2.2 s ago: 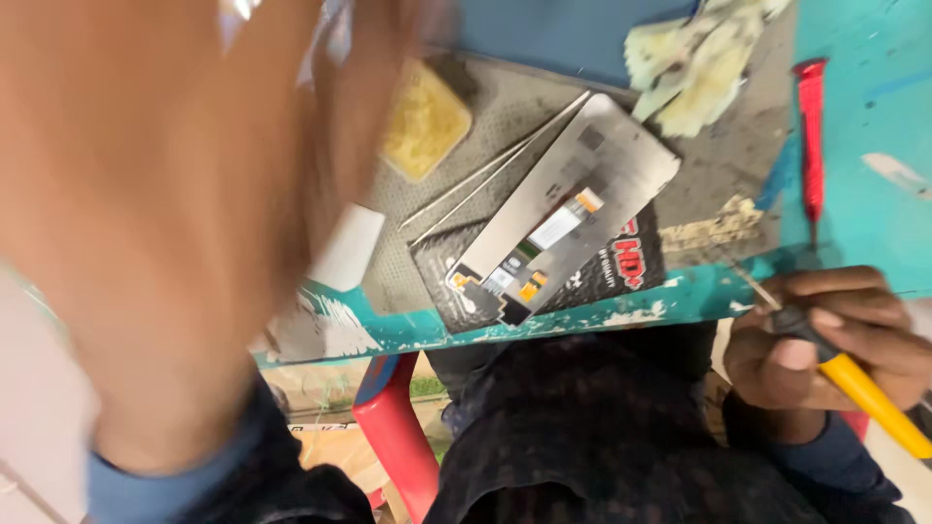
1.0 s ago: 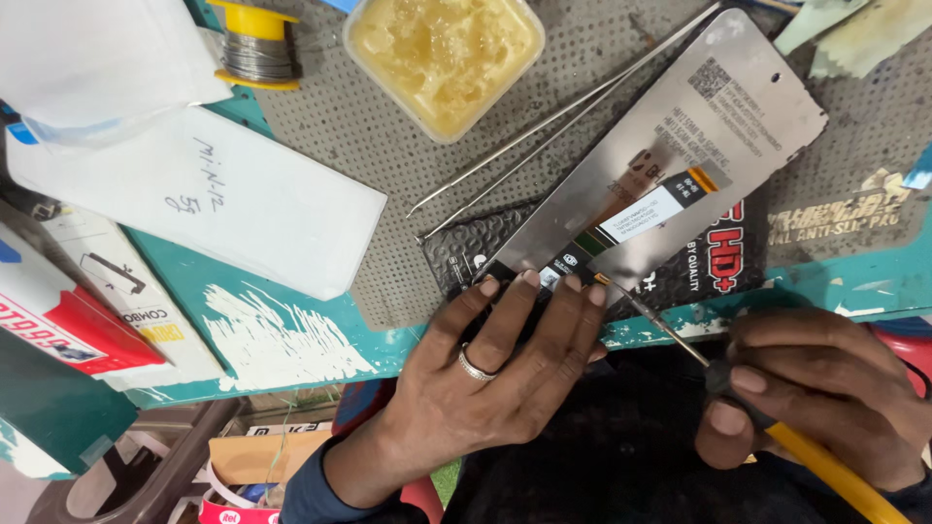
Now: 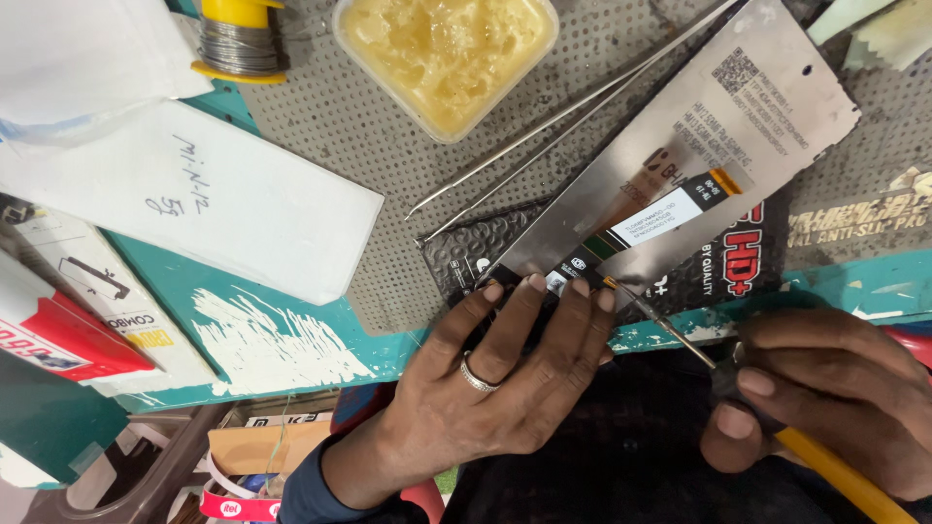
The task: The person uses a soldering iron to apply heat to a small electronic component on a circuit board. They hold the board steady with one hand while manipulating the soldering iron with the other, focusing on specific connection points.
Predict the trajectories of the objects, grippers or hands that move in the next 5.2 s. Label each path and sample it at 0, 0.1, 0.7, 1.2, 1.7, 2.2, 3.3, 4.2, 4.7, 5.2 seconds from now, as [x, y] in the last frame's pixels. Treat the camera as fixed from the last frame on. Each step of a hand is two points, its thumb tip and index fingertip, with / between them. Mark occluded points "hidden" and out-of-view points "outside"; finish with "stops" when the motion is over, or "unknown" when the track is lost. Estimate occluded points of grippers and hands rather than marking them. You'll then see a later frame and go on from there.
yellow-handled soldering iron: [767, 422] [768, 424] [774, 431] [781, 438] [784, 437] [783, 433] [722, 372] [729, 362] [734, 360] [759, 410]
left hand: [586, 349]/[594, 299] [587, 350]/[595, 300] [586, 355]/[596, 302] [588, 357]/[596, 304] [586, 359]/[596, 306] [591, 361]/[598, 306] [578, 326]/[580, 276] [564, 327]/[549, 328] [594, 358]/[548, 347] [570, 358]/[557, 360]
right hand: [724, 379]/[749, 376] [724, 383]/[747, 377] [721, 390]/[750, 381] [732, 397]/[762, 390] [736, 411]/[750, 384] [733, 406]/[756, 383] [694, 337]/[715, 322] [701, 333]/[727, 319] [702, 329]/[723, 311] [717, 374]/[751, 364]

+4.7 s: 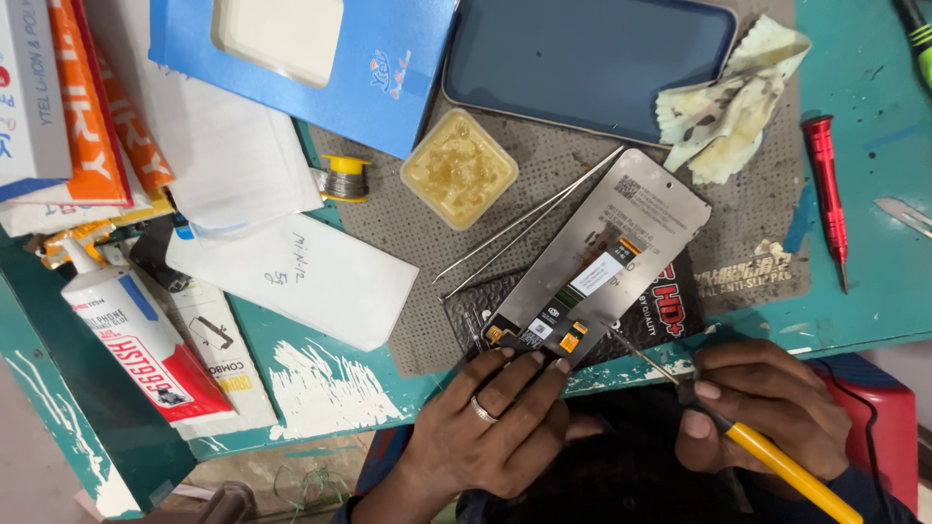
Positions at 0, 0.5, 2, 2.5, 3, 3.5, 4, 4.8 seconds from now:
yellow-handled soldering iron: [722, 424] [751, 470] [728, 478] [731, 485] [761, 443] [809, 379] [759, 353] [490, 369]
silver-backed phone display with flex circuit: [597, 259] [597, 259] [597, 259] [597, 259] [597, 259] [591, 270] [584, 289] [584, 289]
left hand: [593, 423]/[550, 412] [570, 419]/[559, 422] [570, 415]/[555, 421] [574, 418]/[556, 422] [587, 415]/[547, 405] [545, 364]/[527, 326] [722, 421]/[698, 363] [509, 392]/[524, 379]
right hand: [689, 395]/[705, 378] [709, 438]/[735, 424] [688, 444]/[710, 437] [697, 445]/[714, 443] [735, 426]/[756, 406] [788, 368]/[817, 345] [717, 384]/[772, 339] [836, 243]/[869, 232]

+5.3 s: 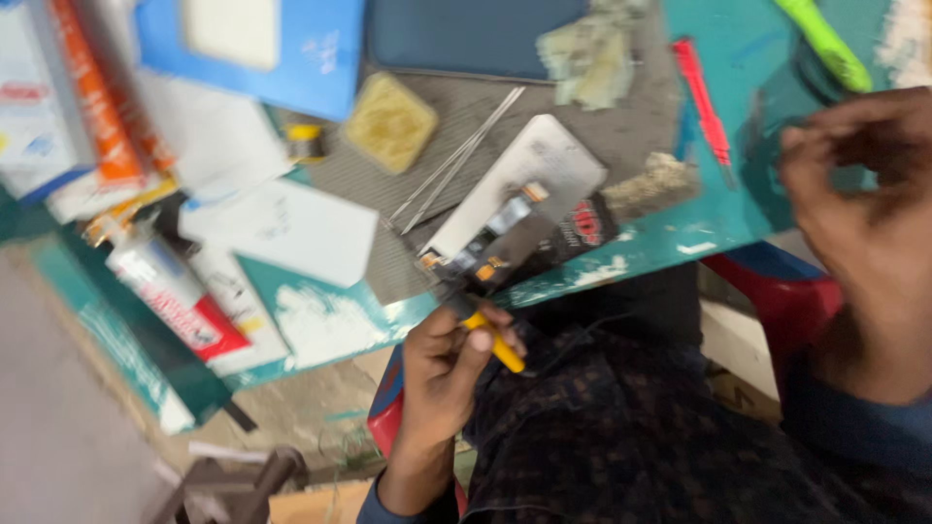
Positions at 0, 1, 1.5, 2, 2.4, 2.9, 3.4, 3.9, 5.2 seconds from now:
yellow-handled soldering iron: [472, 317] [431, 325] [430, 324] [452, 299] [423, 266] [426, 252] [430, 253] [419, 270] [425, 218]
silver-backed phone display with flex circuit: [513, 207] [513, 207] [513, 207] [513, 207] [513, 207] [513, 207] [513, 207] [513, 207] [536, 193]
small steel scalpel blade: [771, 118] [758, 118] [730, 139] [543, 108] hidden hidden hidden hidden [521, 206]
left hand: [487, 329]/[499, 317] [447, 341]/[461, 330] [444, 339]/[460, 328] [465, 311]/[483, 302] [435, 275]/[456, 263] [434, 258]/[463, 255] [438, 260]/[466, 257] [430, 278]/[451, 281] [493, 213]/[458, 237]
right hand: [768, 134]/[775, 127] [750, 154]/[794, 145] [750, 180]/[769, 171] [603, 177]/[586, 134] [421, 134]/[404, 116] [411, 136]/[409, 114] [410, 144]/[407, 118] [423, 134]/[420, 113] [547, 227]/[553, 224]

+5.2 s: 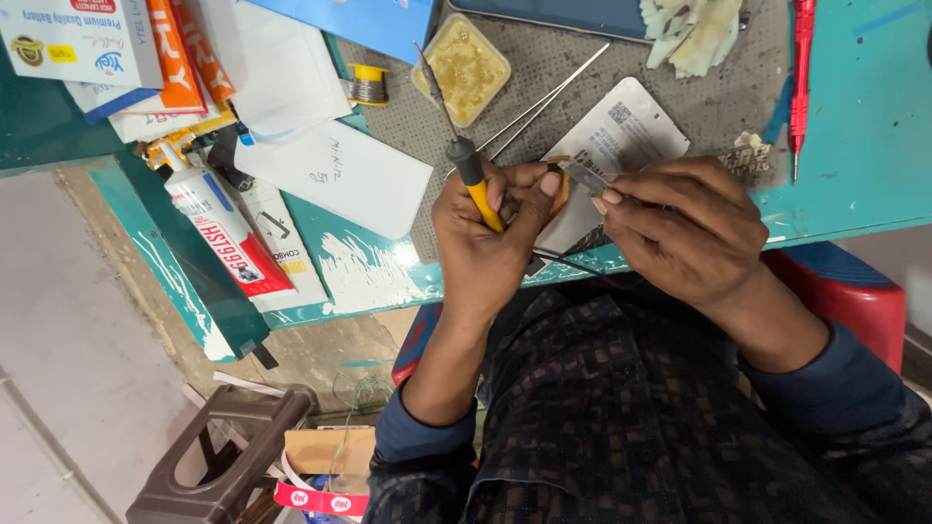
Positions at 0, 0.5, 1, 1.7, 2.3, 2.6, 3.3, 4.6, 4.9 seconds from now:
yellow-handled soldering iron: [473, 179] [481, 183] [481, 186] [479, 186] [480, 186] [482, 187] [479, 186] [532, 250] [672, 260]
silver-backed phone display with flex circuit: [600, 164] [603, 165] [604, 165] [604, 167] [607, 169] [608, 166] [607, 167] [582, 171] [582, 171]
small steel scalpel blade: [587, 176] [586, 170] [581, 174] [609, 173] [598, 167] [594, 170] [602, 160] [870, 73] [870, 73]
left hand: [544, 182]/[505, 203] [552, 186]/[510, 207] [555, 189]/[512, 208] [552, 190]/[509, 209] [554, 189]/[510, 211] [556, 189]/[512, 211] [553, 188]/[508, 209] [552, 253]/[620, 243] [700, 279]/[738, 250]
right hand: [599, 203]/[608, 200] [619, 195]/[614, 184] [613, 207]/[613, 190] [633, 201]/[633, 187] [631, 195]/[628, 178] [635, 170]/[642, 161] [643, 159]/[650, 148] [554, 398]/[547, 373] [667, 341]/[689, 241]

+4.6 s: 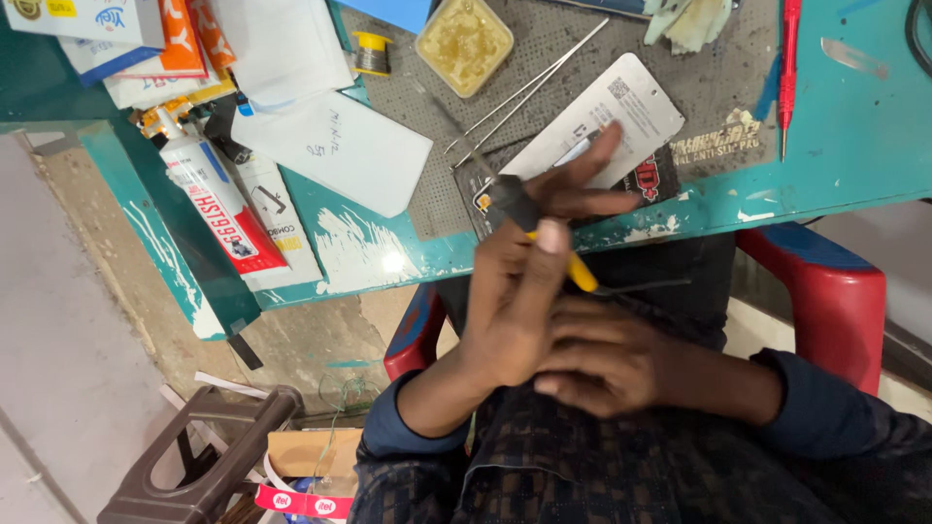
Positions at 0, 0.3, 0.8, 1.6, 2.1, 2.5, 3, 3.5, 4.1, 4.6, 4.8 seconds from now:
yellow-handled soldering iron: [530, 223] [666, 235] [896, 189] [840, 205] [853, 206] [841, 182] [716, 228] [730, 226] [756, 227] [791, 207] [795, 202]
silver-backed phone display with flex circuit: [580, 148] [580, 148] [580, 148] [579, 143] [597, 159] [496, 204] [491, 203] [492, 209] [485, 211] [486, 204] [492, 200]
left hand: [551, 223]/[616, 218] [694, 251]/[729, 226] [568, 174]/[558, 109] [561, 174]/[541, 114] [577, 190]/[565, 134] [505, 237]/[467, 202] [530, 298]/[503, 269] [487, 231]/[458, 226] [511, 251]/[533, 208] [516, 255]/[527, 213] [525, 252]/[531, 209]
right hand: [547, 384]/[541, 358] [659, 326]/[680, 229] [928, 227]/[902, 180] [866, 208]/[833, 228] [879, 208]/[844, 227] [899, 206]/[841, 195] [736, 255]/[712, 210] [750, 244]/[736, 190] [751, 230]/[748, 203] [815, 205]/[766, 198] [823, 200]/[771, 196]

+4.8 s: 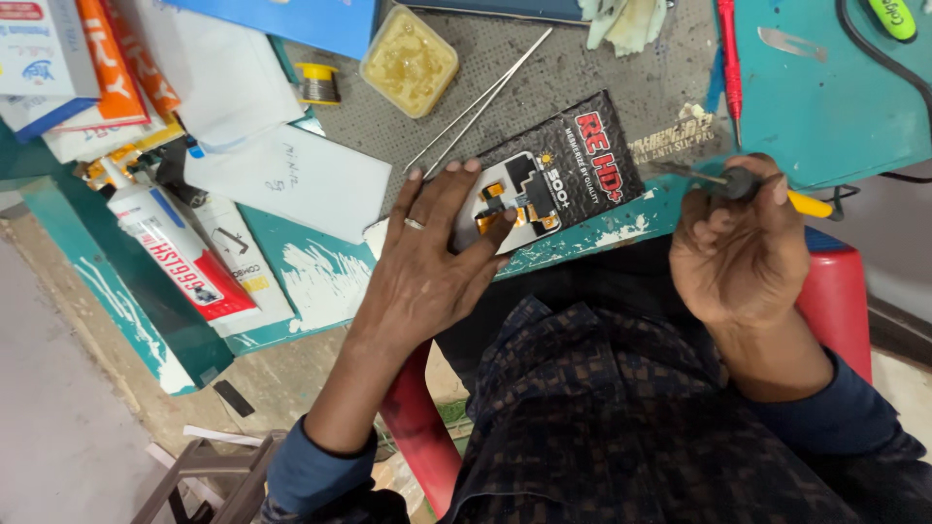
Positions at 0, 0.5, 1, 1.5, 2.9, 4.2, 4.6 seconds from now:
yellow-handled soldering iron: [762, 189] [754, 261] [723, 268] [734, 268] [686, 314] [685, 308] [653, 261]
silver-backed phone display with flex circuit: [462, 217] [477, 209] stops
left hand: [503, 266]/[504, 222] [524, 254]/[524, 202] [530, 258]/[538, 222] [531, 239]/[532, 208] [535, 269]/[550, 211] [545, 261]/[555, 207] [533, 257]/[544, 199]
right hand: [787, 184]/[738, 186] [723, 255]/[730, 244] [693, 261]/[718, 244] [710, 261]/[730, 237] [655, 301]/[674, 293] [654, 297]/[675, 282] [624, 248]/[648, 233]

